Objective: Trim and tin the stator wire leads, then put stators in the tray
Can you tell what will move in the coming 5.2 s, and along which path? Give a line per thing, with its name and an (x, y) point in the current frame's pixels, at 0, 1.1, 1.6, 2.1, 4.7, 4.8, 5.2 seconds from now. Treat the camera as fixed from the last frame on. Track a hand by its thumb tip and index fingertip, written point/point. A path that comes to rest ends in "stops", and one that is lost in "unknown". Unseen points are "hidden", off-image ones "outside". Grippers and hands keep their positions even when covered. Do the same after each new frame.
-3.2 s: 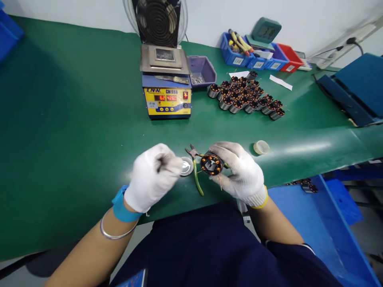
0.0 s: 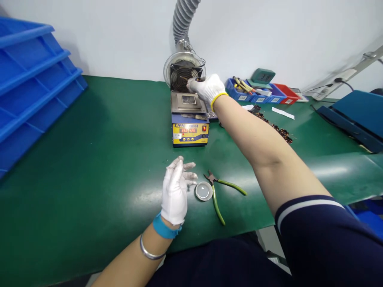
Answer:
copper-wound motor stator: hidden (326, 206) (336, 223) hidden hidden hidden hidden
copper-wound motor stator: (245, 134) (245, 134) (245, 134) (245, 134) (221, 204) (224, 196) (225, 197)

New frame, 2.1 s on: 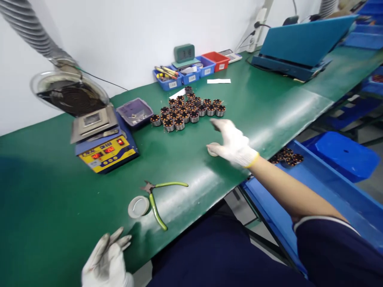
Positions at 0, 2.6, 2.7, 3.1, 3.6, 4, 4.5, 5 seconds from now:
copper-wound motor stator: (179, 124) (163, 213) (159, 205) (164, 204) (166, 202) (176, 186) (177, 183) (172, 185)
left hand: (117, 235)/(109, 237) (100, 202)/(106, 223) unknown
right hand: (208, 144)/(210, 119) (81, 251)/(72, 260) (87, 243)/(79, 252) (80, 245)/(81, 250) (135, 234)/(109, 209) (146, 208)/(124, 194) (143, 204)/(129, 195) (152, 200)/(141, 192)

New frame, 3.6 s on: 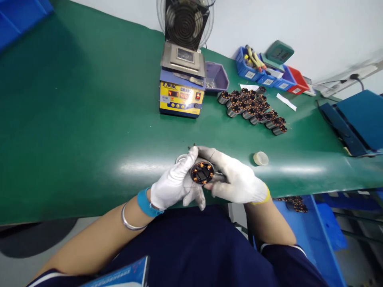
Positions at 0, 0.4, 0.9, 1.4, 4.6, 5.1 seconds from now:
copper-wound motor stator: (202, 171) (214, 163) (218, 162) (201, 160) hidden (292, 206)
left hand: (200, 147)/(213, 173) (211, 164)/(200, 179) (220, 167)/(205, 177) (158, 129)/(161, 141) unknown
right hand: (204, 182)/(197, 149) (213, 168)/(213, 146) (214, 164)/(224, 150) (202, 163)/(198, 150) unknown

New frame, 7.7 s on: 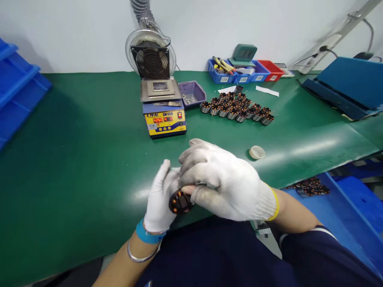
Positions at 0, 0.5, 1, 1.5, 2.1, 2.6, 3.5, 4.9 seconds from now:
copper-wound motor stator: (181, 200) (182, 195) (195, 193) (211, 174) (207, 183) (215, 174) (202, 168) (172, 61)
left hand: (170, 165)/(171, 178) (171, 164)/(175, 167) (190, 178)/(205, 189) (196, 183)/(187, 203) (156, 176)/(160, 179) (175, 179)/(173, 204) (141, 162)/(149, 164) (161, 162)/(167, 165)
right hand: (183, 183)/(182, 189) (185, 191)/(184, 195) (208, 193)/(194, 166) (212, 183)/(202, 166) (207, 188)/(198, 175) (214, 182)/(207, 163) (197, 171)/(191, 164) (159, 74)/(158, 62)

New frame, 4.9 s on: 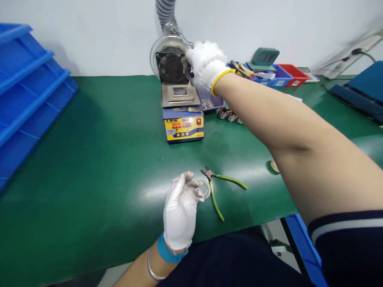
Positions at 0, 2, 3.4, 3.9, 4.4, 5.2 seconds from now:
copper-wound motor stator: hidden hidden (214, 184) (212, 197) (216, 200) (232, 203)
left hand: (184, 172)/(190, 176) (177, 169)/(183, 170) (219, 193)/(211, 175) (201, 191)/(200, 194) (225, 195)/(213, 182) (216, 200)/(221, 196)
right hand: (182, 79)/(181, 67) (297, 155)/(324, 138) (231, 184)/(231, 188) (232, 200)/(230, 203) (258, 201)/(260, 210) (238, 201)/(229, 189)

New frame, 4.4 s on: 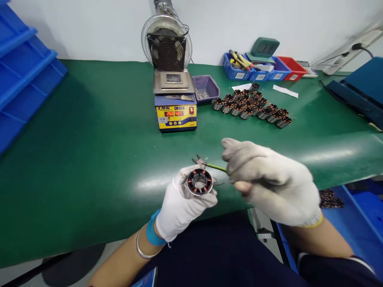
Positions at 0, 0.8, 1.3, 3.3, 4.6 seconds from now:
copper-wound motor stator: (200, 183) (215, 186) (221, 184) (183, 50) (230, 63)
left hand: (208, 177)/(199, 168) (200, 183)/(205, 180) (210, 178)/(205, 193) (163, 160)/(173, 159) (168, 161)/(178, 162)
right hand: (234, 180)/(234, 187) (222, 186)/(213, 172) (221, 188)/(220, 172) (181, 48)/(184, 60) (241, 70)/(244, 72)

